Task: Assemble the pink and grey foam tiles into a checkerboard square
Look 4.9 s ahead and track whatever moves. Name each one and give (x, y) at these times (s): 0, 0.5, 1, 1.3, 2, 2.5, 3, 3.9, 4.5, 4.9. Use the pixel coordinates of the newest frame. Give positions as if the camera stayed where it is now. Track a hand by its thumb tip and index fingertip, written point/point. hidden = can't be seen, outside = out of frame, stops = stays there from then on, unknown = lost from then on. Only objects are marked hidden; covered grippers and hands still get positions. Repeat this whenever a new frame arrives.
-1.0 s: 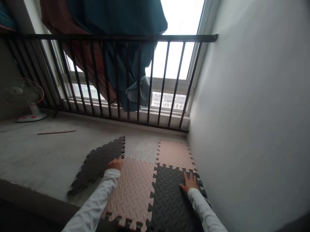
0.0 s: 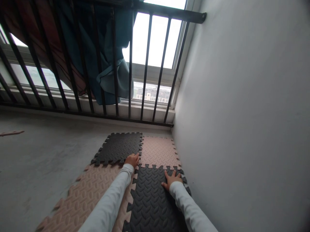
left hand: (138, 158)/(139, 155) (135, 161)/(135, 163) (137, 159)/(139, 162) (138, 157)/(139, 157) (138, 162)/(138, 162) (143, 167)/(138, 159) (130, 165)/(124, 158) (106, 173)/(101, 162) (108, 175)/(103, 163) (108, 175)/(103, 163)

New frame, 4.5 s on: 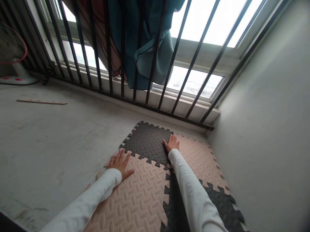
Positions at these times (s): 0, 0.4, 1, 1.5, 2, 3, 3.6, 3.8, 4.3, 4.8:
right hand: (164, 140)/(172, 136) (164, 140)/(171, 136) (164, 139)/(171, 136) (161, 144)/(170, 140) (160, 149)/(168, 143) (159, 153)/(166, 147) outside outside unknown

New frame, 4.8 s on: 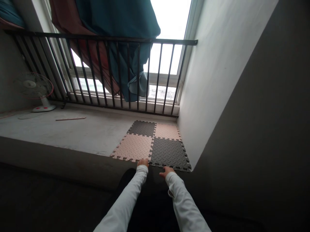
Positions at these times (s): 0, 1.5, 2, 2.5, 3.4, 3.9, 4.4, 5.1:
grey foam tile: (142, 128) (142, 128) (142, 128) (142, 128) (142, 128) (139, 132) (136, 118) (121, 151)
pink foam tile: (133, 148) (132, 137) (106, 133) (120, 132) (139, 130) (140, 130) (137, 113) (98, 154)
left hand: (148, 164)/(147, 161) (135, 132)/(134, 133) (89, 123)/(90, 124) unknown
right hand: (160, 174)/(162, 169) (161, 173)/(165, 162) unknown

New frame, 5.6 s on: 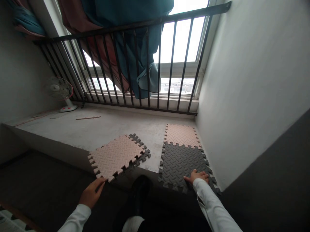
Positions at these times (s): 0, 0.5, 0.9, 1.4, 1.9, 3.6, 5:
grey foam tile: (129, 157) (125, 159) (125, 159) (125, 159) (126, 159) (107, 153) (107, 153)
pink foam tile: (116, 156) (122, 155) (123, 156) (123, 155) (123, 156) (104, 152) (103, 154)
left hand: (105, 184)/(106, 180) (106, 181)/(108, 178) (106, 183)/(108, 180) (107, 183)/(109, 180) (107, 183)/(109, 181) (99, 156)/(94, 152) unknown

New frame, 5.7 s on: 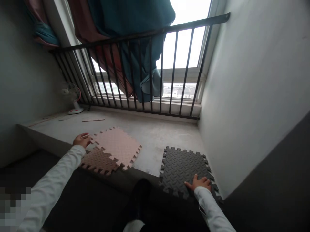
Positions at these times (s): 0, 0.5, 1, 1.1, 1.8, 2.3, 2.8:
pink foam tile: (117, 145) (104, 155) stops
left hand: (99, 133)/(96, 131) (110, 180)/(110, 174) (110, 170)/(109, 169) (109, 170)/(108, 169) (115, 171)/(119, 165) (115, 168)/(117, 164) (112, 172)/(117, 165)
right hand: (185, 181)/(197, 175) (192, 177)/(196, 171) unknown

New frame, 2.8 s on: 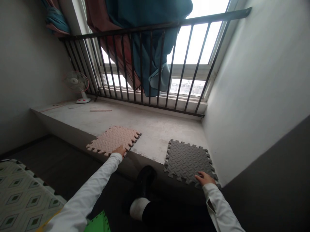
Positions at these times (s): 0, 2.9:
left hand: (122, 157)/(126, 152) (85, 207)/(89, 201)
right hand: (196, 175)/(197, 173) (134, 153)/(138, 154)

